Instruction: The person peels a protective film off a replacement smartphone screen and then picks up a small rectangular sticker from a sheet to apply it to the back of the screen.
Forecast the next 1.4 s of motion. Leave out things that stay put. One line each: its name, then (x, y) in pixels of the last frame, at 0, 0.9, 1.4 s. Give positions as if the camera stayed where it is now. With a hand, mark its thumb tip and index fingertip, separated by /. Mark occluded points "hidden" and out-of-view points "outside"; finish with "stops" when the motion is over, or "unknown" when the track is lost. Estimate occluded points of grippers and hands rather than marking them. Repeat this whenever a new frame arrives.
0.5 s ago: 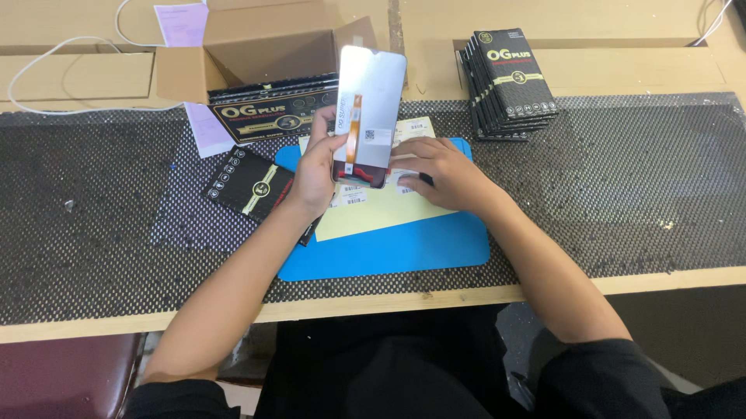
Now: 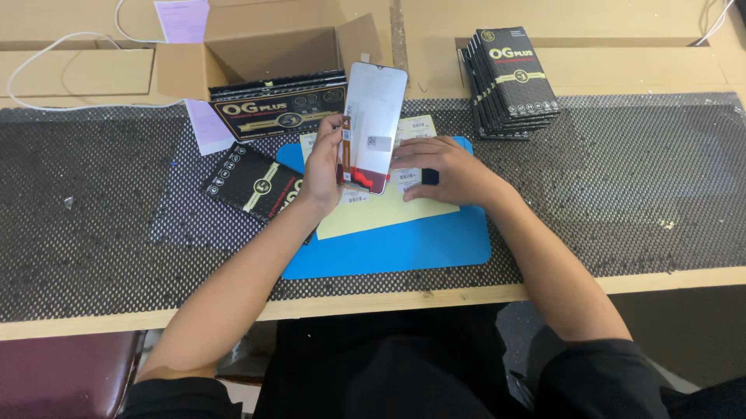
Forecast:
right hand: (401, 203)/(389, 168) (438, 190)/(430, 169) (392, 192)/(429, 155)

